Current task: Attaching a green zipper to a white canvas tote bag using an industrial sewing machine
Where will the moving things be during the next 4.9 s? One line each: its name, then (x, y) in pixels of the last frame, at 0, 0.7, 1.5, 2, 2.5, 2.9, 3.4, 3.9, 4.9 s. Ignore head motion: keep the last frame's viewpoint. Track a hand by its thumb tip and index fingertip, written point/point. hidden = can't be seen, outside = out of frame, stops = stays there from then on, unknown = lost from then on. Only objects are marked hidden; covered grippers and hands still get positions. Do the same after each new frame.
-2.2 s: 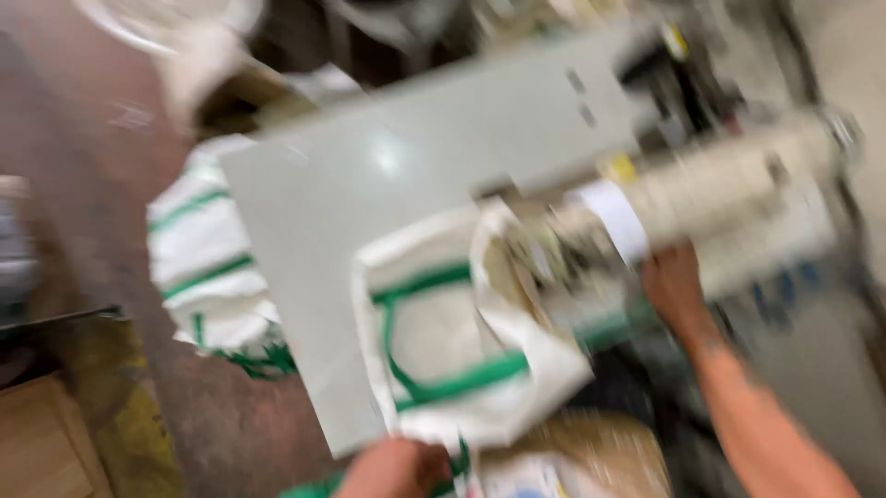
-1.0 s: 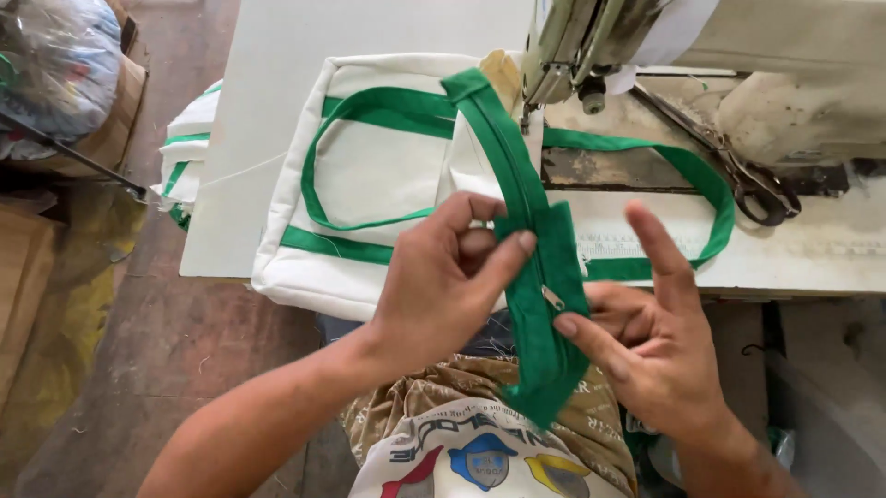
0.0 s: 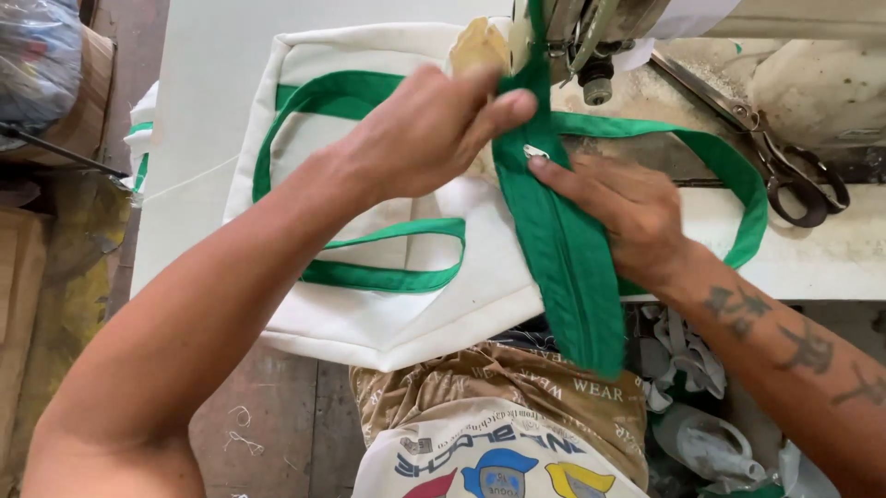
white canvas tote bag with green handles: (388, 208) (378, 192) (370, 199) (371, 187) (372, 182) (373, 180) (369, 181) (369, 189) (373, 171)
green zipper strip: (543, 194) (509, 196) (494, 213) (492, 211) (498, 206) (496, 206) (494, 212) (494, 211) (504, 190)
left hand: (522, 118)/(487, 123) (496, 171)/(501, 142) (485, 225)/(487, 171) (481, 235)/(497, 169) (500, 226)/(504, 154) (498, 219)/(501, 172) (491, 227)/(510, 174) (493, 227)/(503, 164) (502, 203)/(517, 139)
right hand: (549, 204)/(535, 167) (513, 181)/(503, 167) (515, 213)/(516, 176) (521, 210)/(524, 156) (515, 210)/(517, 155) (514, 211)/(517, 158) (606, 140)/(630, 139) (514, 214)/(518, 162) (529, 191)/(528, 136)

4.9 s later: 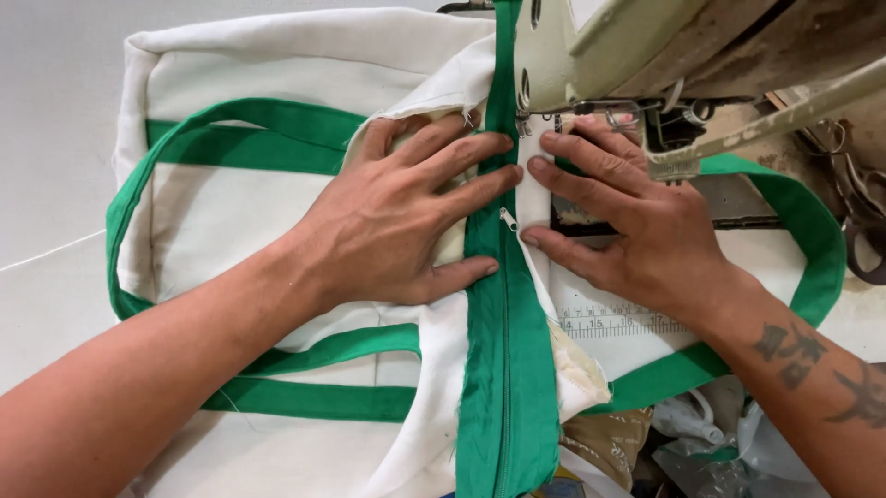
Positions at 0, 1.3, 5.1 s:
white canvas tote bag with green handles: (312, 235) (311, 245) (310, 260)
right hand: (532, 231)/(535, 165) (564, 126)/(651, 48) (605, 138)/(613, 130)

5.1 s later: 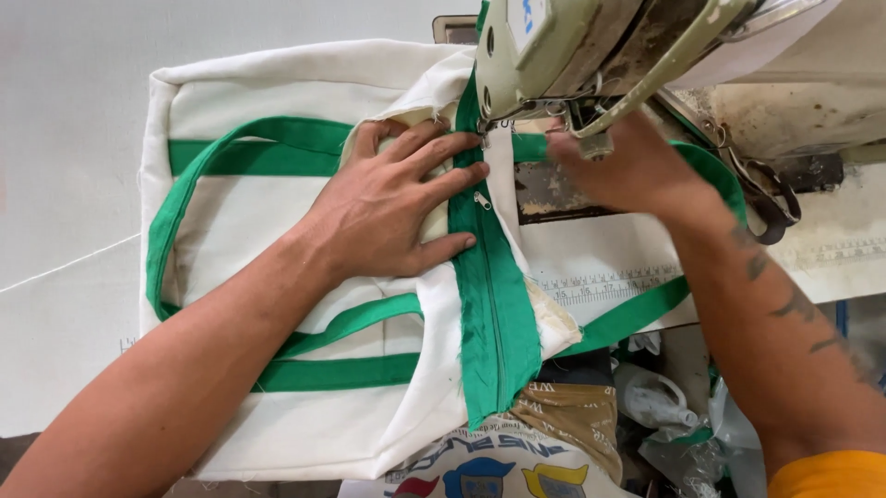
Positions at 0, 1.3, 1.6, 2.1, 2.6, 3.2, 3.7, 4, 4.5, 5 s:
white canvas tote bag with green handles: (318, 249) (326, 254) (321, 256) (320, 254) (326, 249) (344, 256) (333, 261) (329, 255) (331, 260) (330, 252)
green zipper strip: (480, 228) (480, 226) (479, 231) (481, 238) (493, 247) (488, 251) (480, 250) (474, 239) (474, 242) (472, 227)
left hand: (476, 242)/(485, 171) (472, 235)/(485, 167) (468, 237)/(485, 172) (472, 249)/(480, 199) (490, 315)/(479, 269) (528, 466)/(504, 443) (471, 310)/(494, 266) (466, 310)/(486, 264) (472, 310)/(494, 256) (469, 286)/(475, 247)
right hand: (553, 141)/(559, 137) (571, 78)/(521, 100) (528, 179)/(514, 177) (557, 220)/(594, 219) (533, 345)/(555, 346) (567, 393)/(571, 342) (521, 381)/(538, 377) (508, 387)/(509, 376) (501, 293)/(498, 214) (498, 294)/(490, 215)

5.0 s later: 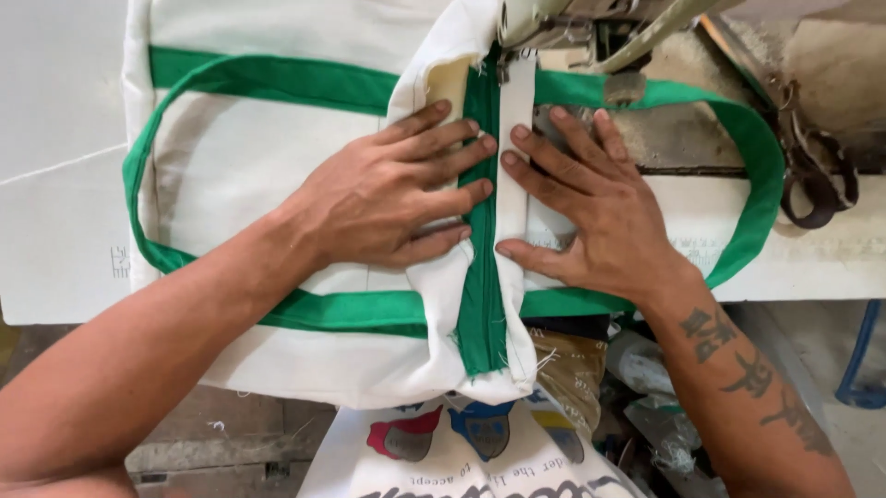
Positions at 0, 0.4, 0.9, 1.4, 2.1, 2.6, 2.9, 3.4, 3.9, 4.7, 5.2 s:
white canvas tote bag with green handles: (325, 183) (322, 185) (315, 188) (310, 163) (328, 172) (338, 182) (335, 182) stops
green zipper strip: (480, 173) (482, 170) (477, 169) (475, 139) (493, 182) (505, 191) (501, 186) (493, 188) (483, 183) (479, 167) (484, 162)
left hand: (468, 236)/(481, 194) (463, 231)/(492, 186) (462, 232)/(481, 170) (460, 213)/(490, 158) (484, 397)/(490, 372) (504, 286)/(508, 240) (482, 288)/(506, 247) (477, 293)/(506, 256) (482, 285)/(470, 243) (476, 276)/(503, 223) (470, 279)/(502, 222)
right hand: (499, 248)/(502, 162) (497, 246)/(500, 161) (496, 245)/(500, 161) (500, 226)/(500, 142) (547, 178)/(582, 106) (510, 328)/(533, 300) (510, 333)/(541, 306) (508, 323)/(530, 314) (491, 335)/(506, 317) (517, 268)/(532, 225) (487, 275)/(500, 188)

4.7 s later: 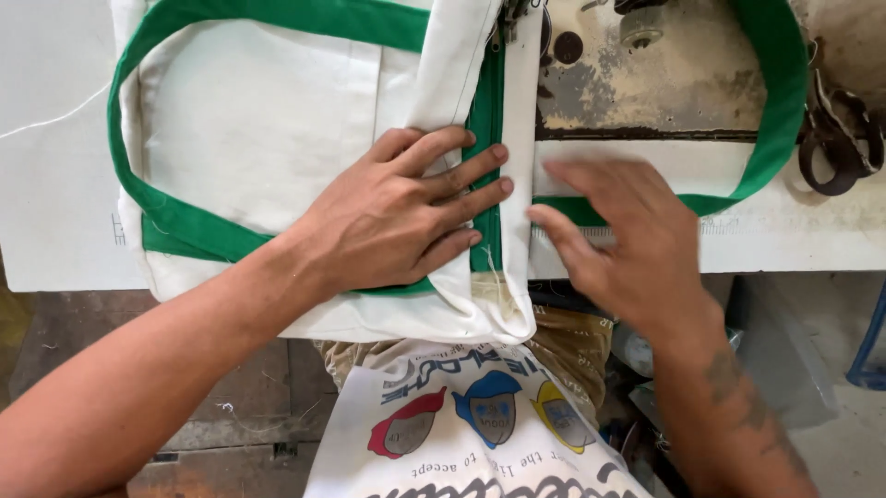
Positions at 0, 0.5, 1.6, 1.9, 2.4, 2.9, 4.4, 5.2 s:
white canvas tote bag with green handles: (330, 145) (333, 143) (325, 89) (318, 92) (325, 86) stops
green zipper strip: (486, 122) (492, 117) (485, 109) (483, 101) (488, 111) (485, 111) (489, 113) (494, 98)
left hand: (482, 237)/(511, 182) (476, 240)/(510, 181) (456, 235)/(473, 213) (478, 233)/(482, 181) (474, 208)/(471, 200) (489, 215)/(488, 163) (456, 209)/(441, 186) (491, 180)/(495, 155)
right hand: (524, 229)/(541, 183) (493, 239)/(508, 145) (503, 193)/(509, 92) (499, 220)/(527, 159) (533, 183)/(576, 123) (839, 286)/(811, 279) (517, 228)/(520, 196) (529, 192)/(528, 186)

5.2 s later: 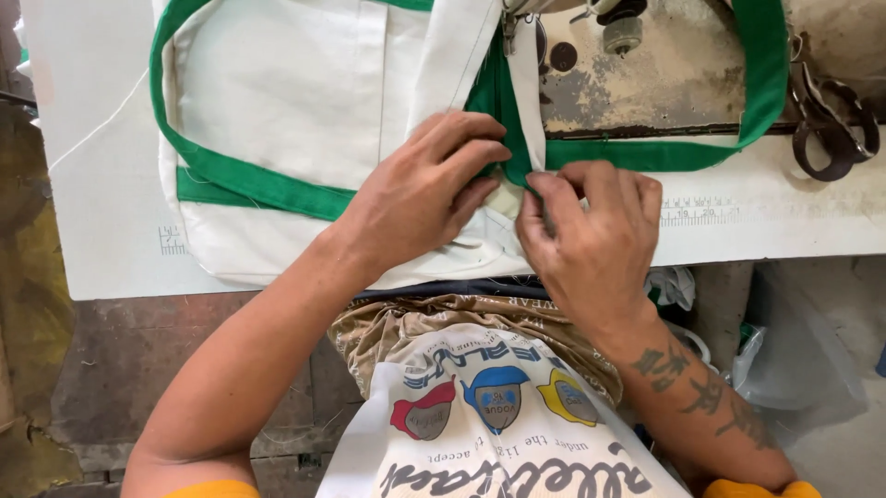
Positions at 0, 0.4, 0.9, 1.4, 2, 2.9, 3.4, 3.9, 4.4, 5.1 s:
left hand: (501, 175)/(502, 151) (501, 184)/(504, 169) (494, 205)/(515, 182) (501, 211)/(521, 180) (497, 221)/(510, 186) (500, 219)/(512, 171) (498, 219)/(511, 167) (511, 220)/(517, 163) (509, 203)/(504, 172) (496, 214)/(500, 169)
right hand: (536, 185)/(535, 178) (534, 188)/(533, 192) (543, 191)/(538, 220) (534, 238)/(558, 232) (529, 248)/(529, 256) (512, 217)/(525, 146) (551, 197)/(572, 120) (576, 170)/(575, 142) (521, 211)/(527, 165) (507, 227)/(508, 184)

